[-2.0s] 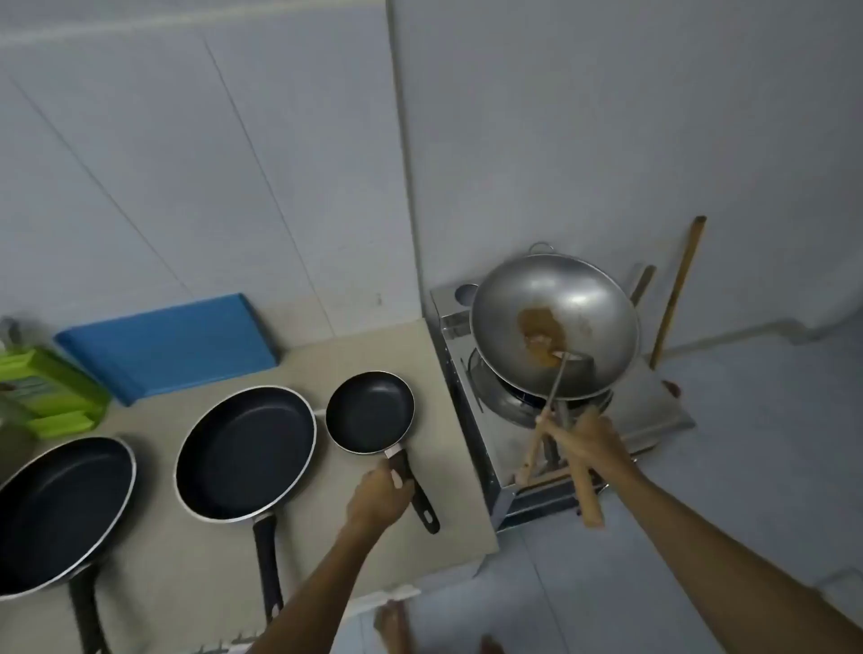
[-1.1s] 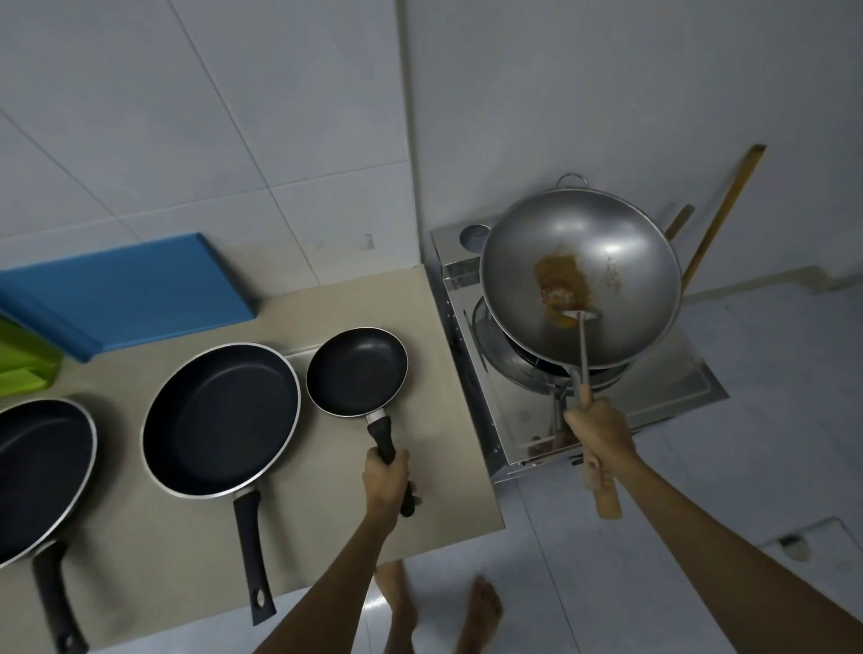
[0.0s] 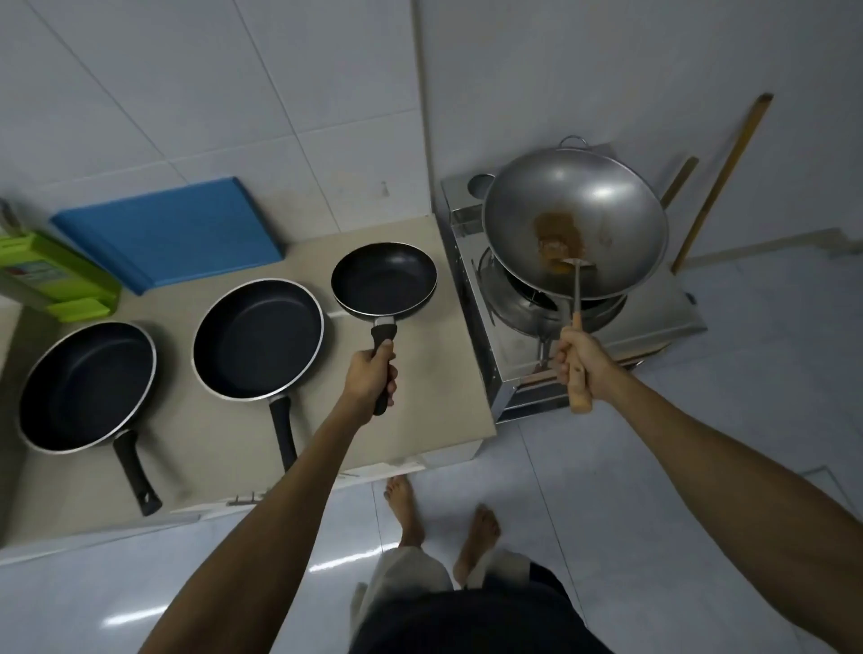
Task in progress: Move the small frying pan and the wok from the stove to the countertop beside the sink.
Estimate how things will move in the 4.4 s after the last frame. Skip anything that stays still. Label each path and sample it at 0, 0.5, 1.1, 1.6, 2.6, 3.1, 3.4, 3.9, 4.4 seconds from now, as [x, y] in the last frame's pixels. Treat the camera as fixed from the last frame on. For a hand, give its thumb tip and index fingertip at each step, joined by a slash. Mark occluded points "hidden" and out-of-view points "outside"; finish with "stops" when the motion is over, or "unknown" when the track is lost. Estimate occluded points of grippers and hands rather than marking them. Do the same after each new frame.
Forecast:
small black frying pan: [384, 279] [281, 282] outside outside outside outside outside outside outside
steel wok with wooden handle: [576, 225] [537, 250] [162, 314] outside outside outside outside outside outside
metal turner with wooden handle: [577, 310] [553, 332] [232, 409] outside outside outside outside outside outside
left hand: [387, 344]/[395, 361] [307, 374]/[304, 392] outside outside outside outside outside outside outside
right hand: [558, 344]/[566, 349] [534, 372]/[549, 372] [237, 460]/[237, 462] outside outside outside outside outside outside

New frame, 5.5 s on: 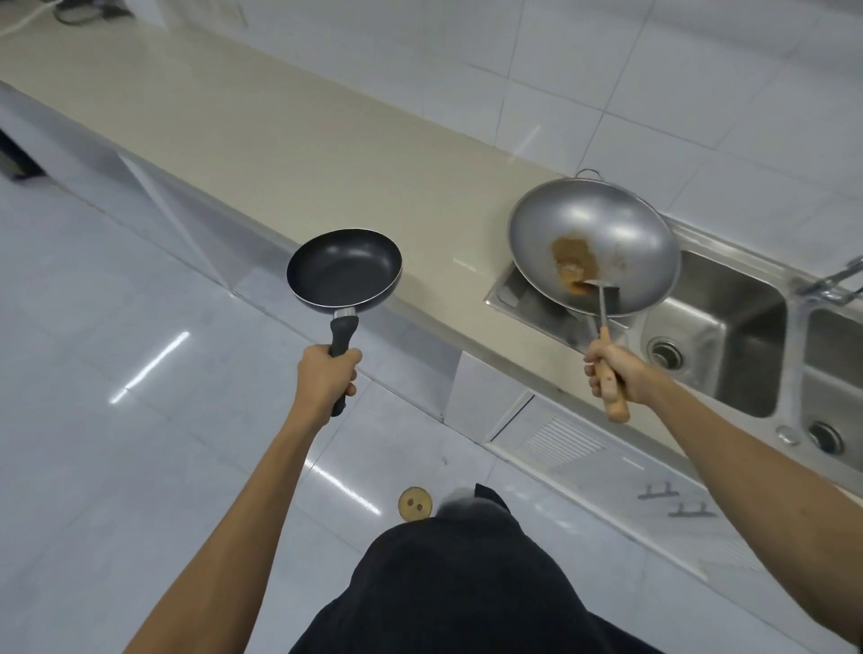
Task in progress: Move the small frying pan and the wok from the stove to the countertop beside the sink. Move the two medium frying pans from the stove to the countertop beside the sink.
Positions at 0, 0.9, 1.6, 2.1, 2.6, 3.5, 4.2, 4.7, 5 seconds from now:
small black frying pan: [344, 270] [395, 198] [405, 166] [408, 167] [408, 165] [408, 165] [408, 165] hidden hidden
steel wok with wooden handle: [595, 248] [598, 239] [597, 230] [600, 227] [602, 232] stops
metal turner with wooden handle: [604, 329] [578, 312] [562, 295] [558, 293] [559, 299] [554, 307] stops
left hand: [352, 357]/[350, 367] [380, 259]/[376, 264] [386, 209]/[382, 218] [382, 214]/[378, 219] [396, 216]/[377, 197] [472, 217]/[463, 192] [611, 307]/[609, 274] outside outside
right hand: [589, 362]/[594, 361] [560, 341]/[563, 340] [546, 324]/[549, 328] [540, 322]/[545, 328] [542, 315]/[563, 329] [610, 314]/[637, 337] [822, 504]/[855, 541] outside outside

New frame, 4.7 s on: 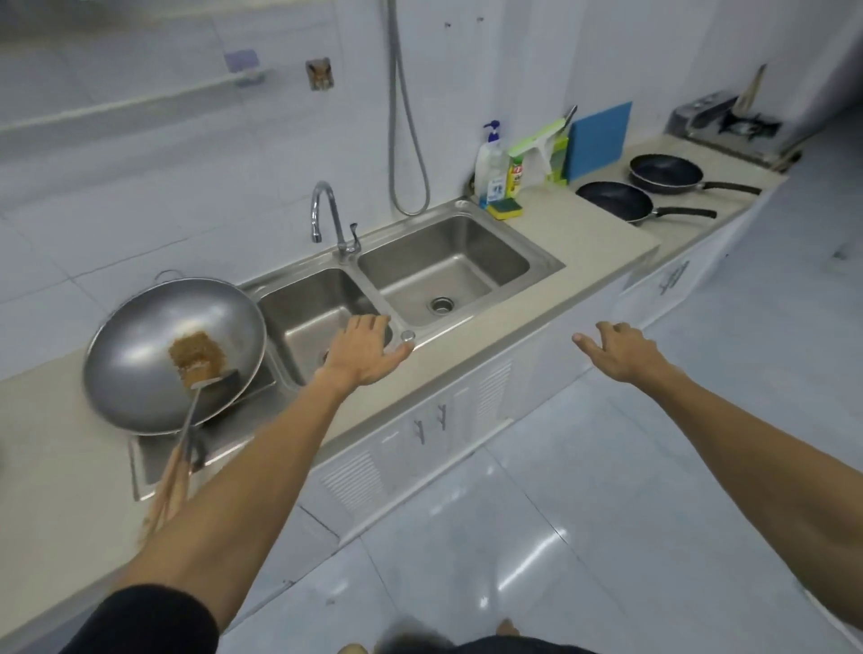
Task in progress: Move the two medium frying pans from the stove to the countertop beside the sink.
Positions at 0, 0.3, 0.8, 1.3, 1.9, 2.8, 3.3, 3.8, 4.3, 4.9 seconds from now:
medium black frying pan: [615, 201] [615, 201] [615, 201] [615, 201] [615, 201] [615, 201] [615, 201] [616, 202] [621, 197] [634, 186]
left hand: [411, 341]/[385, 321] [513, 306]/[488, 288] [596, 230]/[571, 224] [639, 204]/[614, 195] [705, 187]/[677, 180] [703, 186]/[677, 187] [713, 201]/[686, 204] [689, 209]/[685, 214] [692, 204]/[689, 207] [720, 197]/[717, 199]
right hand: [577, 335]/[604, 330] [656, 310]/[679, 314] [702, 241]/[720, 246] [744, 212]/[756, 221] [781, 185]/[787, 182] [746, 171]/[747, 170] [737, 180]/[732, 180] [730, 187]/[736, 186] [737, 186]/[740, 183] [741, 162]/[743, 158]

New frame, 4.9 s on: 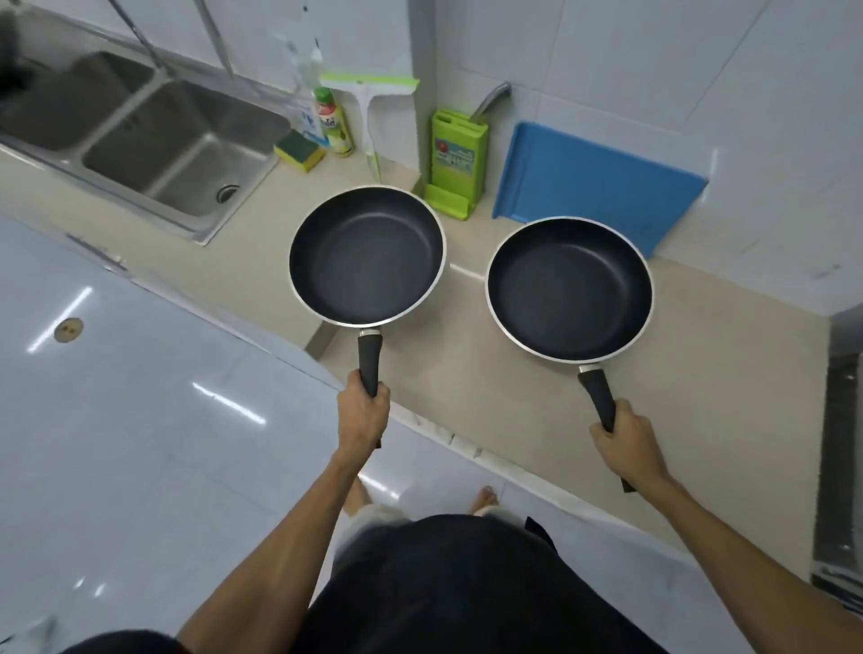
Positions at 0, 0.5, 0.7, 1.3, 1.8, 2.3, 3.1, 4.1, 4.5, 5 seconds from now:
medium black frying pan: [368, 256] [67, 246] outside outside outside outside outside outside outside outside
medium black frying pan: [569, 290] [330, 205] [239, 188] [46, 136] outside outside outside outside outside outside
left hand: [380, 386]/[375, 383] [105, 380]/[105, 384] outside/[0, 378] outside outside outside outside outside outside outside
right hand: [601, 427]/[612, 427] [361, 337]/[371, 334] [268, 314]/[274, 311] [82, 215]/[92, 215] outside outside outside outside outside outside

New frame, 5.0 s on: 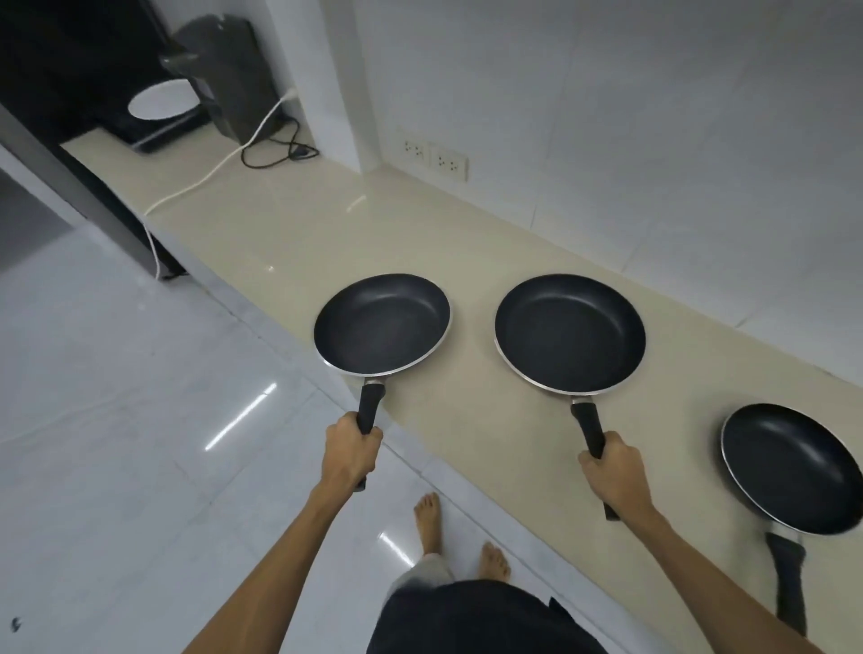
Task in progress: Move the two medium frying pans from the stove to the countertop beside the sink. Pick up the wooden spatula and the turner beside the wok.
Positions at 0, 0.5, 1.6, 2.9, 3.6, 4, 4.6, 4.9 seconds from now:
medium black frying pan: [383, 325] [400, 283] [395, 266] [389, 252] stops
medium black frying pan: [570, 334] [555, 320] [559, 311] stops
left hand: [369, 433]/[368, 435] [365, 363]/[361, 363] [372, 343]/[358, 344] [465, 460]/[426, 426] [577, 619]/[545, 555] outside/[661, 579] outside/[714, 588] outside/[748, 597]
right hand: [589, 457]/[599, 458] [549, 431]/[558, 434] [535, 412]/[550, 416] [608, 446]/[622, 443] [755, 631]/[751, 599] outside outside outside

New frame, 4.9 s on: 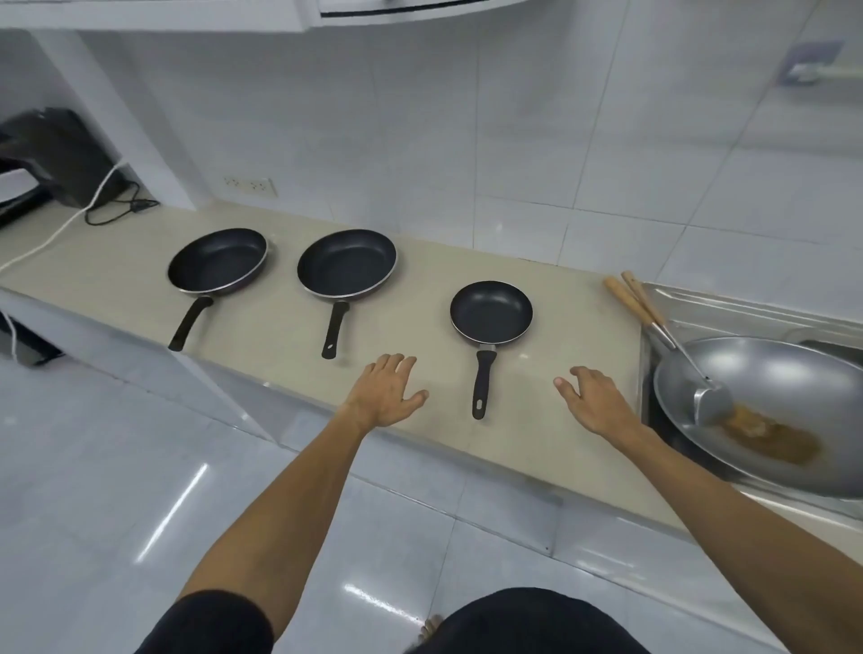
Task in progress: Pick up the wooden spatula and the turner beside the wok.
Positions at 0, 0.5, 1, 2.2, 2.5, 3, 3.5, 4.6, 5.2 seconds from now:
steel wok with wooden handle: [771, 415] [771, 415] [771, 415] [771, 415] [771, 415] [788, 396] [771, 379] [745, 367] [747, 367]
metal turner with wooden handle: [670, 338] [670, 338] [670, 338] [624, 308] [607, 339] [669, 409] [693, 443] [779, 461] [772, 463]
left hand: [424, 387]/[410, 356] [526, 382]/[519, 349] [609, 349]/[601, 317] [584, 336]/[576, 309] [582, 344]/[575, 308] [578, 422]/[567, 407] [628, 494]/[613, 481] [807, 615]/[764, 517] [795, 615]/[766, 528]
right hand: [559, 380]/[575, 374] [665, 404]/[683, 414] [689, 373]/[700, 367] [621, 323]/[632, 317] [609, 351]/[613, 342] [628, 416]/[620, 413] [689, 463]/[703, 455] [775, 497]/[776, 507] [769, 503]/[776, 508]

